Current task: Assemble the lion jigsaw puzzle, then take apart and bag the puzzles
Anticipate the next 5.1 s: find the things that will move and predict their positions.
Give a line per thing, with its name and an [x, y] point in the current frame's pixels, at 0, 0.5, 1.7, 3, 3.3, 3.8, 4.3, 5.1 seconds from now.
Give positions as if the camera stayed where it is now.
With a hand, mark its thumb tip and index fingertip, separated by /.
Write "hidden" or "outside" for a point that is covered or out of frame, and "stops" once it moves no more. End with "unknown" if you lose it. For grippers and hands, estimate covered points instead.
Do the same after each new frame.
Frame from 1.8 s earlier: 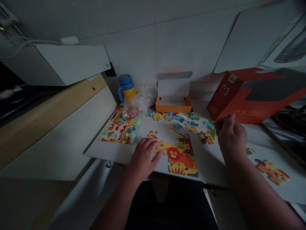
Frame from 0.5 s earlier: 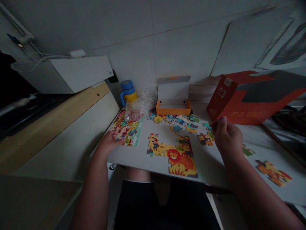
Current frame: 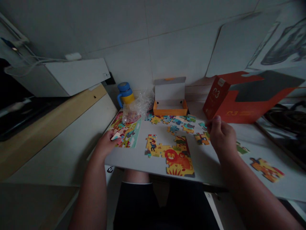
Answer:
red and cream puzzle piece: [132, 133] [152, 129] [153, 132] [152, 134] stops
cream puzzle piece with teal stripe: hidden hidden hidden hidden hidden hidden [109, 139] [130, 130]

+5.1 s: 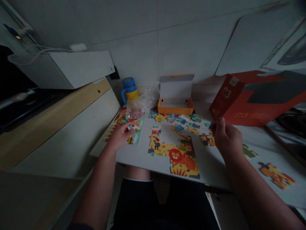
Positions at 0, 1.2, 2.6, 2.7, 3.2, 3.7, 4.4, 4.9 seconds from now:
cream puzzle piece with teal stripe: [133, 127] [158, 125] [153, 126] [153, 126] [154, 127] stops
green and yellow puzzle piece: [212, 126] [209, 126] [208, 127] [207, 127] [207, 127] [207, 127] [211, 125] [219, 137]
left hand: [134, 130]/[136, 125] [164, 126]/[163, 125] [150, 119]/[149, 118] [149, 119]/[149, 119] [153, 124]/[150, 123] [152, 125]/[151, 125] stops
right hand: [220, 119]/[211, 130] [214, 120]/[207, 131] [211, 120]/[206, 132] [211, 120]/[206, 132] [211, 121]/[206, 132] [210, 121]/[206, 132] [198, 125]/[199, 133] [175, 132]/[181, 128]

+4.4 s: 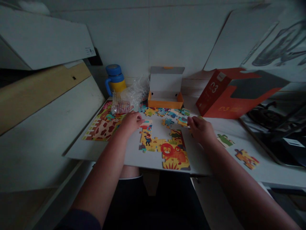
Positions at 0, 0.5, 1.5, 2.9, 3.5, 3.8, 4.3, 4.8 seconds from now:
green and yellow puzzle piece: [199, 119] [206, 130] stops
blue and yellow puzzle piece: [168, 122] [167, 122] [158, 126] [157, 131] stops
right hand: [188, 119]/[189, 127] [166, 127]/[171, 123] [160, 132]/[160, 123] [158, 132]/[159, 128] [159, 129]/[161, 128] [171, 117]/[173, 114] [172, 118]/[175, 113] [174, 118]/[176, 112]

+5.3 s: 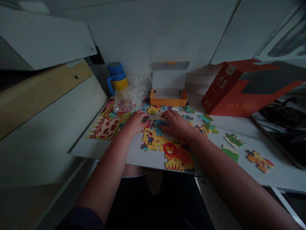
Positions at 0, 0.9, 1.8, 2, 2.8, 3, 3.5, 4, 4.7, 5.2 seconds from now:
teal and orange puzzle piece: hidden hidden hidden hidden hidden hidden hidden [126, 114] [132, 113] [130, 107]
left hand: [149, 121]/[149, 119] [149, 121]/[149, 119] [148, 121]/[149, 119] [148, 121]/[149, 119] [132, 113]/[131, 113] [122, 115]/[116, 112] [124, 117]/[118, 113] [128, 116]/[125, 112] [132, 113]/[134, 113] [127, 103]/[125, 102]
right hand: [163, 126]/[162, 118] [162, 127]/[158, 126] [167, 122]/[157, 121] [166, 125]/[156, 124] [165, 119]/[164, 113] [164, 118]/[163, 112] [164, 116]/[168, 115] [168, 115]/[162, 111] [167, 116]/[166, 114] [167, 115]/[169, 112]

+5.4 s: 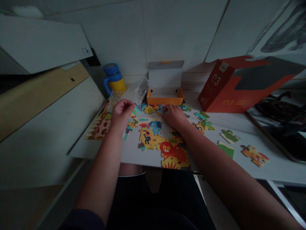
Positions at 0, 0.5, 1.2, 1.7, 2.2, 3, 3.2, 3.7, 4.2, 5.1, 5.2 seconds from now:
blue patterned puzzle piece: [163, 111] [167, 114] [165, 131] stops
teal and orange puzzle piece: [135, 111] [147, 121] [147, 122] [147, 123] [147, 124] [146, 124] [147, 124] [147, 124] [148, 123] [143, 113] [145, 113]
left hand: [134, 106]/[132, 105] [149, 116]/[146, 115] [149, 117]/[147, 116] [149, 118]/[148, 117] [149, 119]/[148, 118] [149, 119]/[148, 118] [149, 119]/[147, 118] [149, 119]/[147, 118] [148, 119]/[146, 116] [140, 110]/[138, 107] [141, 111]/[140, 108]
right hand: [164, 115]/[165, 111] [170, 119]/[170, 110] [167, 138]/[165, 129] [168, 140]/[165, 128] [167, 138]/[164, 127] [166, 137]/[163, 128] [165, 137]/[163, 128] [164, 132]/[161, 132] [166, 132]/[163, 133] [160, 167]/[157, 155] [160, 166]/[157, 154]

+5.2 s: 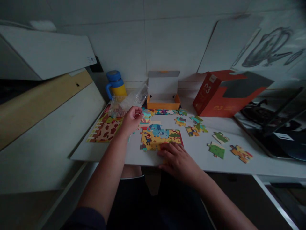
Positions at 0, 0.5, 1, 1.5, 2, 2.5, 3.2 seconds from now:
teal and orange puzzle piece: [146, 117] [145, 123] [155, 151] [139, 146] [138, 141] [142, 146] [142, 146]
left hand: [143, 115]/[141, 112] [143, 121]/[140, 119] [153, 149]/[151, 148] [135, 143]/[134, 142] [135, 139]/[133, 138] [138, 144]/[137, 143] [138, 144]/[136, 143]
right hand: [161, 166]/[158, 155] [159, 157]/[159, 149] [170, 143]/[168, 144] [168, 145]/[167, 146] stops

